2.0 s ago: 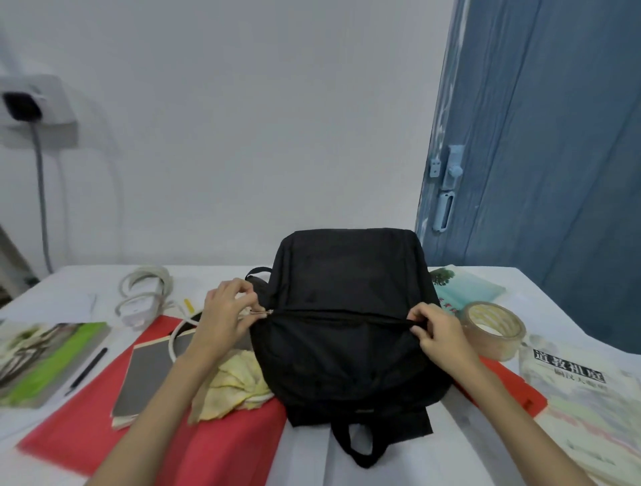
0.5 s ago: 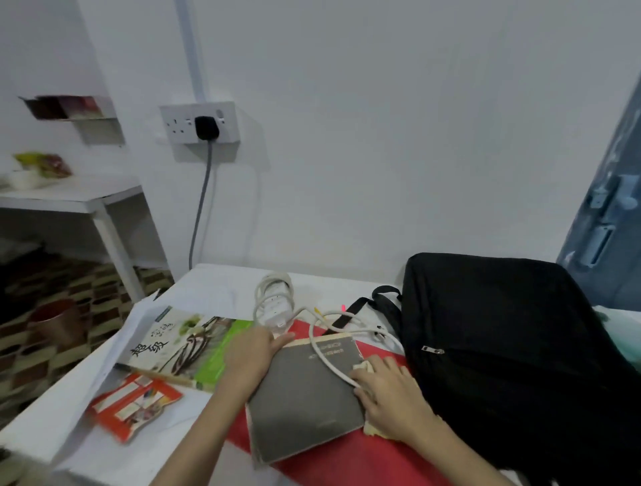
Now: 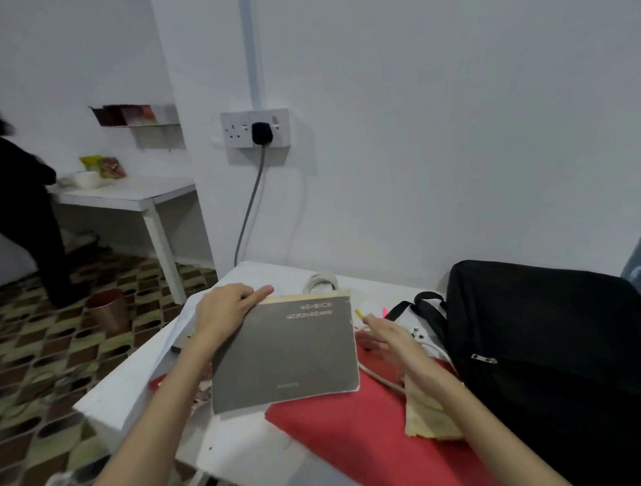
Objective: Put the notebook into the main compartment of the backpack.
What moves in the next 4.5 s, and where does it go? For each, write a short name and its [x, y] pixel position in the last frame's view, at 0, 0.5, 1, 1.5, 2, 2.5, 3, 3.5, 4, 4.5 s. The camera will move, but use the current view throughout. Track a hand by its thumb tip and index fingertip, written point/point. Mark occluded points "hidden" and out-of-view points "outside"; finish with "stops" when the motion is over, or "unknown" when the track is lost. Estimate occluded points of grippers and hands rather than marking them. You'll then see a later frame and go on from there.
black backpack: [551, 366] [551, 366] [589, 375] [593, 383] [594, 357] [635, 365] [623, 370] [632, 370] [637, 369] outside
gray notebook: [287, 351] [531, 340] outside outside outside outside outside outside stops
roll of packing tape: outside outside outside outside outside outside outside outside outside [515, 333]
left hand: [267, 282]/[244, 308] [444, 294]/[436, 275] [547, 384]/[542, 371] [527, 397]/[557, 333] [559, 254]/[532, 248] [565, 256]/[559, 248] [553, 265]/[551, 254] [559, 260]/[551, 250] [562, 259]/[555, 248] [551, 267]/[551, 253]
right hand: [358, 322]/[354, 327] [564, 357]/[560, 344] outside outside outside [622, 345]/[635, 344] [587, 346]/[584, 338] outside outside [535, 338]/[536, 323]

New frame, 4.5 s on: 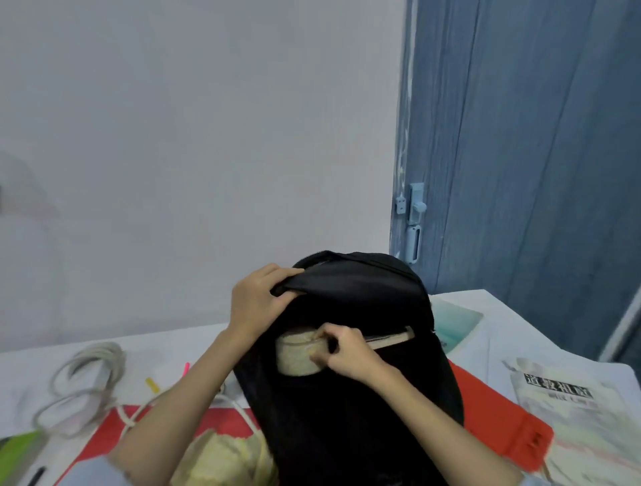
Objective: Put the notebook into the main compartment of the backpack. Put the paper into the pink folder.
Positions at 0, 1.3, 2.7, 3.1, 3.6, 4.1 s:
black backpack: [353, 381] [343, 388] [289, 425] stops
pink plastic folder: [170, 446] [170, 446] outside outside outside outside
yellow cloth: [225, 460] [225, 460] [206, 420] [237, 423] stops
left hand: [298, 286]/[302, 269] [239, 403]/[245, 408] outside outside/[142, 477] [138, 478]/[139, 453] outside
right hand: [311, 355]/[310, 339] [316, 408]/[326, 364] [197, 481]/[197, 461] outside outside outside

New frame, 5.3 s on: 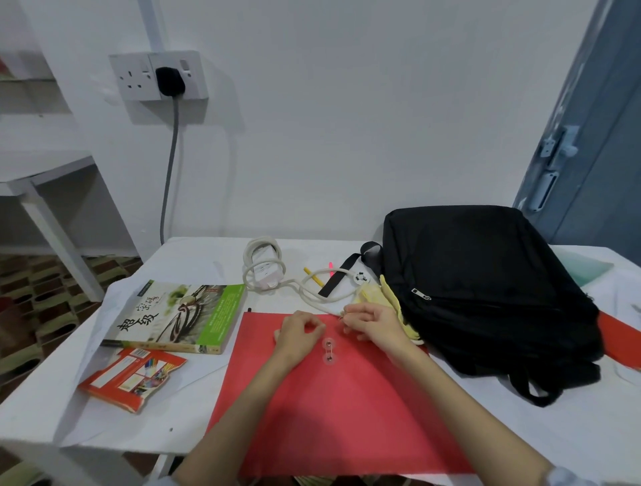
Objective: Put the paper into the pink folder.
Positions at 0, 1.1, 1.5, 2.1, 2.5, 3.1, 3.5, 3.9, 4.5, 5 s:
pink plastic folder: [335, 396] [335, 402] [327, 397] [285, 350] stops
stack of white paper: [100, 356] [100, 356] [100, 356] [83, 329] [71, 354] [48, 350] [54, 339] [72, 316] [81, 330] outside
green and white book: [177, 317] [177, 317] [177, 317] [186, 317] [189, 313] [189, 310] [194, 298] [188, 293] [176, 295] [180, 302]
orange colored-pencil box: [132, 378] [132, 378] [132, 378] [132, 378] [132, 378] [132, 378] [132, 378] [132, 378] [138, 338] [134, 334]
left hand: [325, 325]/[326, 330] [309, 304]/[309, 306] [307, 354]/[296, 348] [78, 375]/[26, 358] [58, 357]/[49, 363] [95, 338]/[41, 311] [66, 328]/[52, 304] [123, 320]/[83, 316] [126, 315]/[115, 317] outside
right hand: [343, 319]/[342, 313] [351, 316]/[355, 302] [326, 336]/[338, 344] [204, 345]/[204, 334] [125, 338]/[164, 317] [152, 345]/[160, 312] [198, 346]/[166, 319] [159, 327]/[158, 304] [121, 362]/[154, 311] [156, 352]/[177, 341]

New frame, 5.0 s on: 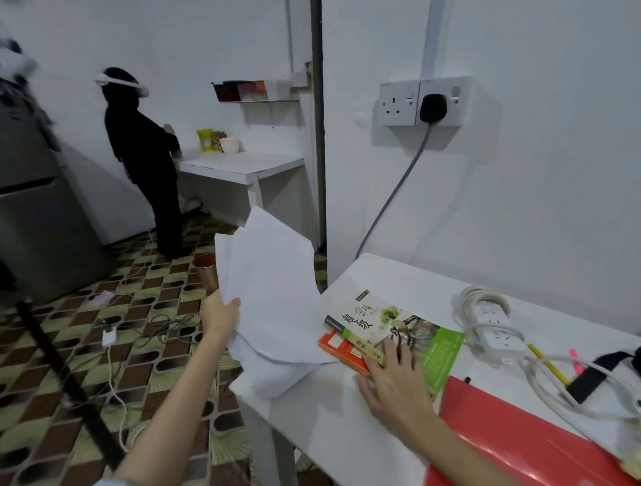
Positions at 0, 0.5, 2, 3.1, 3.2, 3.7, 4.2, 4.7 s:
stack of white paper: [270, 301] [239, 291] outside outside outside outside outside outside
left hand: [233, 300]/[231, 294] [183, 299]/[184, 283] outside/[631, 333] outside/[609, 296] [635, 322]/[600, 298] [601, 340]/[585, 313] [611, 337]/[592, 313] [593, 443]/[563, 401]
right hand: [364, 381]/[377, 374] [321, 292]/[334, 283] outside outside outside outside outside outside

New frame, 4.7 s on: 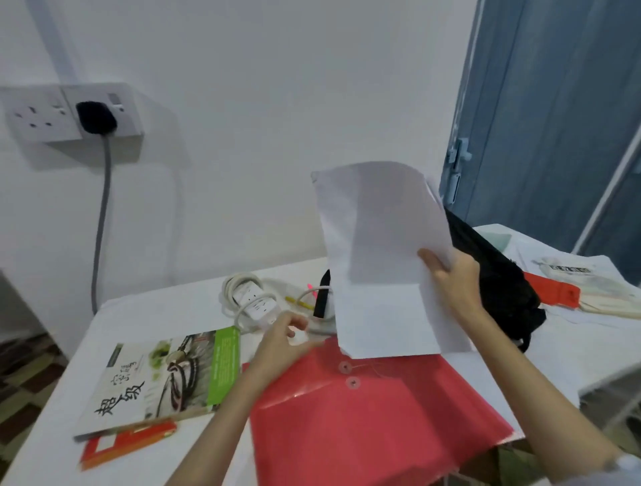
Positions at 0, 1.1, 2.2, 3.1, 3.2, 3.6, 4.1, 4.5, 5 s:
pink plastic folder: [371, 416] [353, 405] [370, 389] [381, 395] [376, 397] [371, 388] [362, 391] [359, 388] [330, 388]
stack of white paper: [389, 263] [374, 284] [353, 319] [346, 328] [343, 331] [355, 340] [353, 343] [353, 347] [316, 334]
left hand: [329, 340]/[309, 325] [296, 333]/[299, 318] [288, 364]/[288, 354] [305, 348]/[300, 345] [301, 345]/[297, 341] [300, 343]/[294, 340] [302, 349]/[292, 349] [304, 333]/[297, 333] [265, 329]/[257, 328]
right hand: [423, 249]/[424, 250] [404, 256]/[391, 248] [350, 288]/[364, 285] [338, 335]/[336, 331] [336, 343]/[333, 337] [338, 355]/[342, 359] [367, 335]/[367, 335] [380, 341]/[369, 350] [336, 345]/[329, 329]

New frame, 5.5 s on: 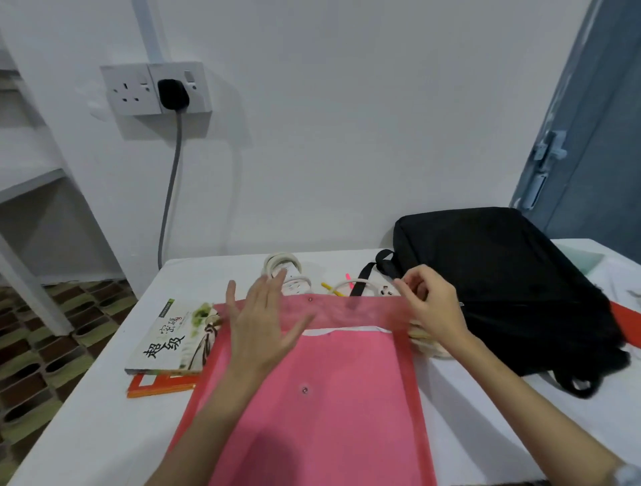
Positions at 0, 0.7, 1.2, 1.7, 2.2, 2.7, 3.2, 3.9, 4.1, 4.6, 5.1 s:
black backpack: [501, 286] [501, 286] [501, 286] [501, 266] [506, 269] [507, 278] stops
white paper sheets: [501, 426] [501, 426] [518, 428] [537, 417] outside outside outside outside outside outside outside
left hand: [311, 305]/[284, 271] [458, 351]/[451, 342] [499, 383]/[527, 376] [491, 322]/[527, 303] [543, 347]/[554, 347] outside outside outside outside outside outside
right hand: [396, 282]/[404, 288] [622, 423]/outside [589, 435]/[600, 444] [637, 453]/outside outside outside outside outside outside outside outside

